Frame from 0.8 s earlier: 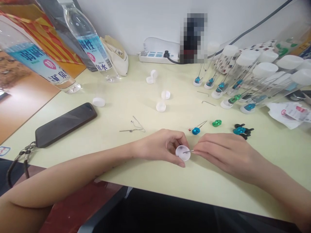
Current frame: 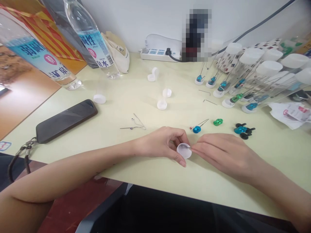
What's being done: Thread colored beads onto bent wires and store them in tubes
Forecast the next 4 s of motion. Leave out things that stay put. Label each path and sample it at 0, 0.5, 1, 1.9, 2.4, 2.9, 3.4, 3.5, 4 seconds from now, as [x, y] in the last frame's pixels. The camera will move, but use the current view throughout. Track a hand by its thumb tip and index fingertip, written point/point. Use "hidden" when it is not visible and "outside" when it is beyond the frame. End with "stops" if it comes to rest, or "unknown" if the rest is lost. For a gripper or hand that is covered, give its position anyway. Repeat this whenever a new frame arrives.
white plastic cap: [184, 151] [184, 150] [184, 150] [185, 147] [185, 147] [184, 147] [184, 143] [184, 144] [187, 153]
silver hex key: [190, 148] [189, 145] [190, 145] [190, 141] [190, 142] [188, 143] [188, 142] [189, 141] [219, 122]
left hand: [188, 170]/[187, 150] [189, 169]/[186, 150] [188, 169]/[186, 150] [193, 164]/[186, 146] [194, 165]/[186, 147] [194, 164]/[186, 146] [193, 159]/[187, 143] [193, 160]/[188, 145] [192, 169]/[194, 149]
right hand: [201, 150]/[197, 153] [202, 150]/[197, 152] [203, 150]/[196, 151] [199, 142]/[196, 144] [202, 143]/[194, 145] [198, 146]/[194, 147] [198, 142]/[194, 146] [199, 142]/[196, 145] [226, 128]/[228, 128]

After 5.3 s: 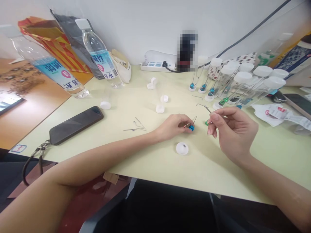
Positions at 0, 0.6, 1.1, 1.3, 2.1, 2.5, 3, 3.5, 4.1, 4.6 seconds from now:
silver hex key: [208, 110] [197, 117] [194, 120] [194, 121] [192, 121] [192, 122] [191, 121] [190, 124] [188, 124] [188, 126]
blue bead with bent wire: [191, 127] [182, 119] [179, 116] [179, 116] [180, 116] [176, 116] [180, 119] [181, 120] stops
left hand: [192, 132]/[195, 129] [185, 122]/[185, 119] [183, 119]/[180, 118] [183, 120]/[180, 118] [183, 120]/[184, 118] [183, 121]/[187, 118] [183, 120]/[185, 119] [184, 122]/[185, 121] [185, 124]/[184, 123] [184, 124]/[184, 125]
right hand: [213, 115]/[214, 117] [202, 122]/[203, 124] [199, 125]/[198, 125] [199, 125]/[198, 125] [197, 127]/[197, 127] [198, 128]/[197, 128] [196, 128]/[197, 128] [194, 129]/[195, 130] stops

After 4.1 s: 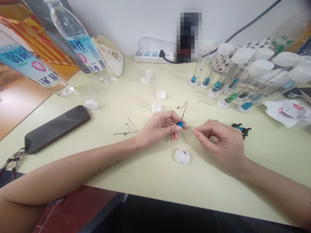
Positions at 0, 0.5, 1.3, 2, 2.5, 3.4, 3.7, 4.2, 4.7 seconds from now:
right hand: [197, 133]/[196, 136] [196, 133]/[195, 137] [190, 135]/[189, 125] [194, 132]/[191, 136] [198, 130]/[195, 126] [202, 134]/[195, 134] [200, 130]/[194, 134] [193, 130]/[190, 129] [196, 132]/[191, 131]

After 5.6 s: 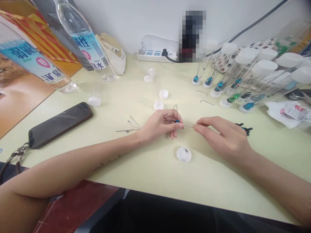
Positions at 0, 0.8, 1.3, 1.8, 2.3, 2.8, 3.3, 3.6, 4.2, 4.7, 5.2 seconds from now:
right hand: [202, 131]/[196, 130] [198, 132]/[191, 131] [201, 132]/[193, 131] [201, 131]/[194, 128] [197, 131]/[190, 133] [198, 130]/[192, 128] [199, 129]/[193, 125] [201, 128]/[195, 127] [194, 131]/[190, 130] [198, 130]/[189, 127] [201, 129]/[193, 130]

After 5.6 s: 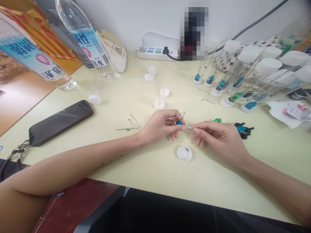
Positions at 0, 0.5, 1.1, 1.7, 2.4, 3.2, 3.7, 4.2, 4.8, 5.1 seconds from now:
silver hex key: [190, 127] [189, 123] [191, 127] [196, 120] [200, 122] stops
blue bead with bent wire: [179, 123] [178, 120] [180, 120] [178, 121] [182, 123] [183, 124] [185, 124] [185, 126] [186, 122] [188, 126]
black thumb screw: [238, 124] [238, 124] [238, 124] [238, 124] [238, 124] [213, 123] [202, 134] [202, 139] [201, 131] [202, 129]
left hand: [190, 128]/[186, 128] [188, 125]/[184, 124] [187, 126]/[184, 125] [185, 116]/[183, 120] [188, 126]/[186, 124] [188, 124]/[188, 123] [188, 126]/[187, 122] [188, 129]/[188, 123] [185, 123]/[188, 119] [188, 127]/[190, 122]
right hand: [196, 131]/[191, 133] [201, 132]/[191, 127] [204, 135]/[193, 133] [211, 126]/[204, 125] unknown

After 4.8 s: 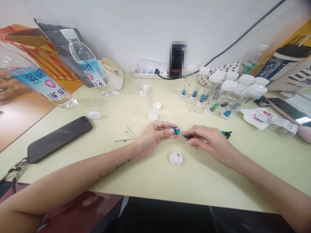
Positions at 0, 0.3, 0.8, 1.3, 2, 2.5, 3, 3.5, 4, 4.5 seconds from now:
blue bead with bent wire: [175, 131] [177, 134] [178, 136] [178, 135] [178, 135] [178, 134] [179, 135] [180, 137] [175, 131] [176, 132]
black thumb screw: [189, 137] [188, 136] [187, 139] [185, 139] [186, 139] [187, 136] [186, 135] [188, 138] [184, 132] [186, 132]
left hand: [174, 131]/[177, 128] [176, 134]/[178, 131] [178, 135]/[180, 133] [177, 135]/[179, 132] [178, 136]/[179, 131] [179, 138]/[180, 131] [180, 139]/[180, 133] [181, 141]/[181, 135] [176, 133]/[176, 129] [177, 135]/[177, 130]
right hand: [188, 141]/[185, 141] [189, 139]/[185, 135] [189, 143]/[189, 140] [188, 145]/[187, 144] [188, 143]/[185, 141] [187, 141]/[187, 137] [190, 136]/[186, 132] [191, 134]/[183, 131] [185, 141]/[184, 127] [188, 138]/[186, 133]

